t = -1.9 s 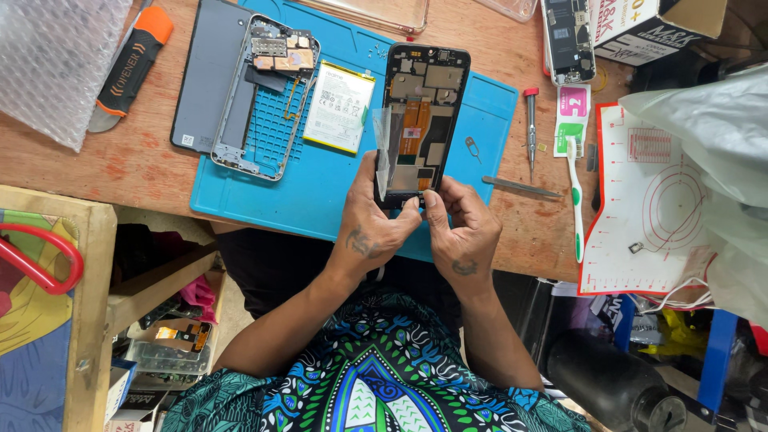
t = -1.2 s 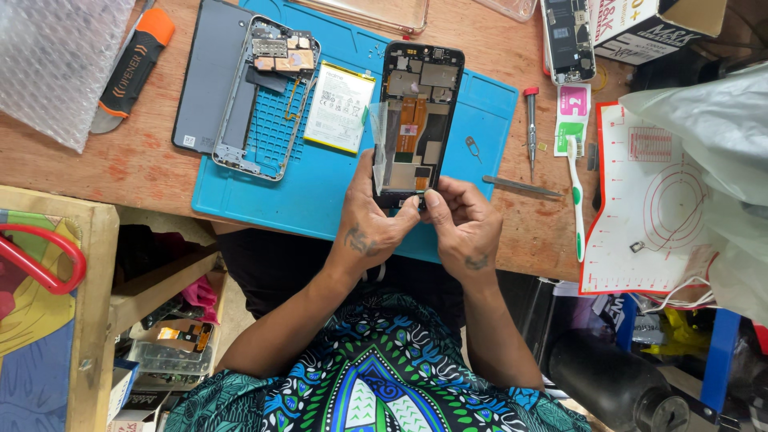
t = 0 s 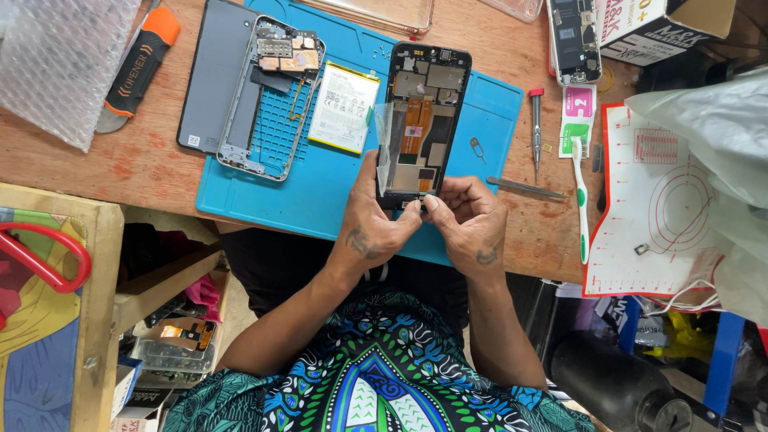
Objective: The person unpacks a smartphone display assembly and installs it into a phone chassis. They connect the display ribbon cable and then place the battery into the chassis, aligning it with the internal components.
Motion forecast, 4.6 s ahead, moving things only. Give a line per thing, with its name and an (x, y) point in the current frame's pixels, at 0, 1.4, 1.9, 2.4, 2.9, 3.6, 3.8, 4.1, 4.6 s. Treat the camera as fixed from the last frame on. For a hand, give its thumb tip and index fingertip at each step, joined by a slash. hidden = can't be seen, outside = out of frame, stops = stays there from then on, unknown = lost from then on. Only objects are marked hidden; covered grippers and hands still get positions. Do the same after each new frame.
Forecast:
right hand: (430, 198)/(434, 187) (425, 203)/(436, 192) (424, 203)/(434, 192) (428, 204)/(437, 191) (427, 204)/(438, 193) (441, 197)/(442, 171) (431, 200)/(435, 163) (432, 207)/(431, 175) (430, 208)/(433, 175)

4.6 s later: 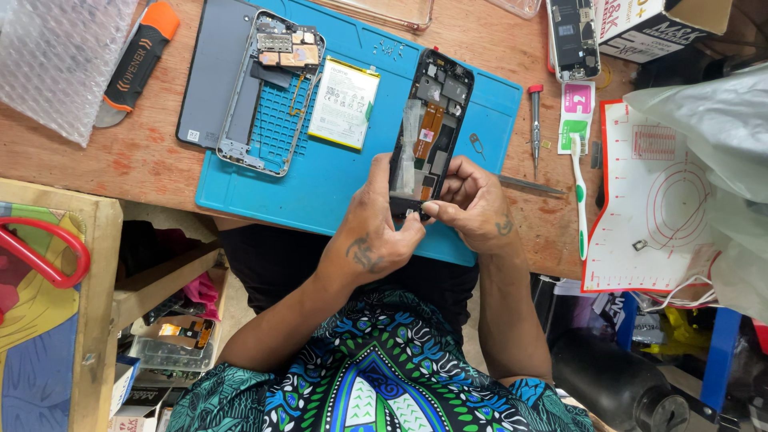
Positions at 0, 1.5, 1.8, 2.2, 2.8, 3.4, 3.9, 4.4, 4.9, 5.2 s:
black phone display assembly: (431, 133) (431, 132) (432, 133) (409, 154) (290, 172) (271, 173) (253, 178) (306, 184) (323, 191) (351, 190)
phone motherboard with copper shields: (288, 48) (288, 48) (288, 48) (288, 48) (288, 48) (303, 50) (461, 81) (423, 133) (390, 178) (397, 181)
left hand: (417, 214)/(408, 162) (421, 206)/(409, 162) (421, 208)/(409, 163) (410, 179)/(396, 132) (293, 191)/(271, 151) (272, 193)/(248, 151) (256, 200)/(227, 155) (304, 201)/(288, 163) (318, 197)/(309, 165) (343, 195)/(339, 168)
right hand: (429, 205)/(432, 173) (434, 192)/(431, 181) (432, 198)/(429, 182) (428, 214)/(429, 196) (343, 82)/(346, 61) (309, 71)/(314, 23) (467, 101)/(474, 38) (412, 194)/(409, 172) (381, 202)/(371, 157) (369, 191)/(363, 153)

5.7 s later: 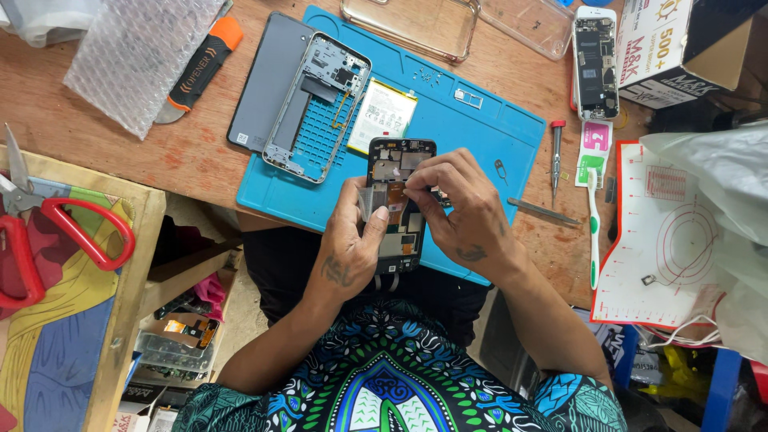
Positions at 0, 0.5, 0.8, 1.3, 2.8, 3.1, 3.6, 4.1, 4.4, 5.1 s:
black phone display assembly: (397, 205) (399, 206) (397, 203) (397, 204) (411, 216) (410, 217) (412, 219) (413, 229) (414, 230) (415, 235)
phone motherboard with copper shields: (439, 196) (439, 196) (439, 196) (439, 196) (422, 172) (420, 172) (422, 179) (423, 186) (423, 189) (424, 193)
left hand: (385, 207)/(384, 184) (381, 205)/(384, 185) (380, 203)/(381, 182) (393, 203)/(386, 185) (404, 217)/(396, 194) (405, 217)/(398, 196) (407, 217)/(401, 200) (401, 196)/(401, 208) (402, 196)/(401, 212) (398, 198)/(401, 221)
right hand: (410, 192)/(412, 184) (408, 192)/(413, 182) (406, 187)/(407, 172) (403, 184)/(412, 175) (452, 173)/(465, 159) (448, 179)/(458, 166) (446, 181)/(455, 168) stops

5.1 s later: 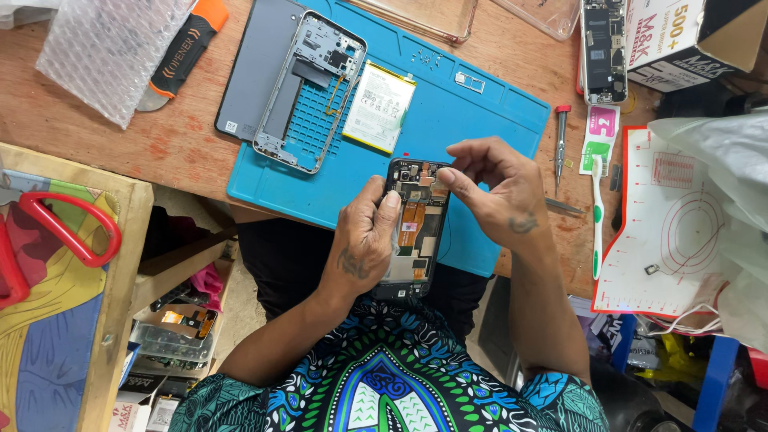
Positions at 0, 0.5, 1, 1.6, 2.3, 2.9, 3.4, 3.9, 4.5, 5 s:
black phone display assembly: (412, 228) (413, 228) (413, 225) (413, 225) (415, 230) (414, 236) (412, 240) (413, 245) stops
phone motherboard with copper shields: (421, 184) (423, 185) (424, 182) (425, 184) (426, 188) (427, 196) stops
left hand: (394, 189)/(397, 212) (393, 189)/(397, 212) (397, 188)/(400, 208) (400, 189)/(399, 209) (400, 196)/(406, 206) (400, 199)/(403, 216) (400, 201)/(405, 218) (402, 205)/(400, 227) (408, 208)/(406, 225) (406, 201)/(403, 229)
right hand: (443, 175)/(451, 158) (457, 173)/(455, 160) (445, 187)/(456, 168) (451, 174)/(457, 172) (450, 176)/(460, 168) (453, 184)/(448, 171) (454, 184)/(450, 174) (446, 185)/(441, 178) (428, 188)/(428, 180) (435, 188)/(429, 178)

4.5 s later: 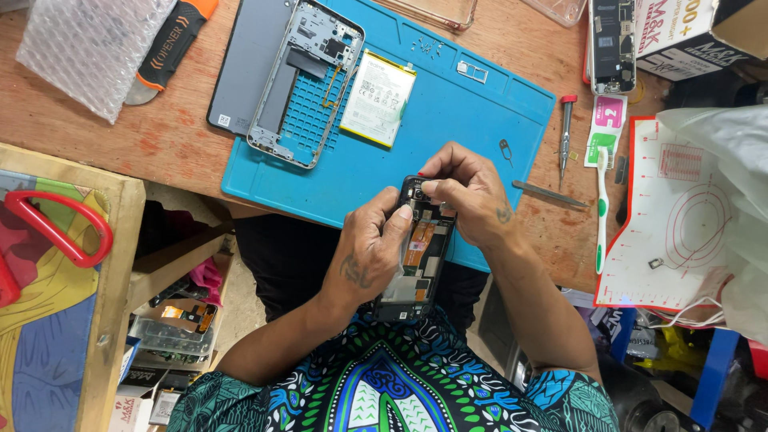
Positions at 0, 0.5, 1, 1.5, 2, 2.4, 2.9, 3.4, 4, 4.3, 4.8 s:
black phone display assembly: (415, 248) (415, 247) (420, 234) (419, 229) (419, 239) (416, 251) (416, 249) (415, 250) (413, 252) (417, 248) (418, 246)
phone motherboard with copper shields: (428, 200) (428, 197) (430, 187) (429, 184) (427, 192) (427, 193) (427, 195) (426, 197) (430, 198) stops
left hand: (408, 206)/(405, 222) (405, 198)/(402, 227) (402, 193)/(405, 216) (401, 193)/(404, 215) (401, 201)/(404, 221) (397, 198)/(404, 225) (402, 202)/(406, 226) (401, 202)/(408, 225) (394, 202)/(418, 208) (405, 205)/(415, 222) (405, 204)/(406, 229)
right hand: (428, 184)/(428, 175) (435, 184)/(430, 173) (452, 196)/(451, 162) (454, 196)/(453, 162) (466, 189)/(452, 168) (471, 185)/(453, 173) (463, 187)/(451, 178) (463, 188)/(450, 181) (481, 201)/(457, 180) (469, 199)/(457, 182) (468, 197)/(458, 184)

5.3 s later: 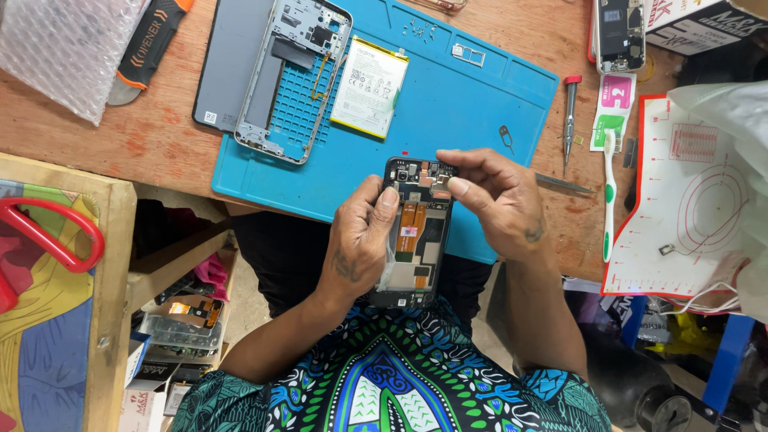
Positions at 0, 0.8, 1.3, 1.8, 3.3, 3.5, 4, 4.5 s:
black phone display assembly: (412, 232) (414, 207) (421, 208) (424, 209) (431, 208) stops
phone motherboard with copper shields: (421, 181) (419, 158) (427, 161) (429, 164) (440, 174) (448, 177) (443, 182) (442, 185)
left hand: (392, 190)/(397, 212) (406, 195)/(407, 180) (416, 208)/(413, 180) (412, 214)/(410, 186) (415, 221)/(418, 192) (417, 219)/(426, 195) (430, 202)/(424, 198) (427, 207)/(422, 199)
right hand: (452, 184)/(444, 156) (429, 212)/(438, 208) (429, 196)/(438, 188) (430, 197)/(436, 191) (434, 197)/(492, 151) (435, 202)/(491, 119) (437, 210)/(460, 128) (434, 210)/(452, 141)

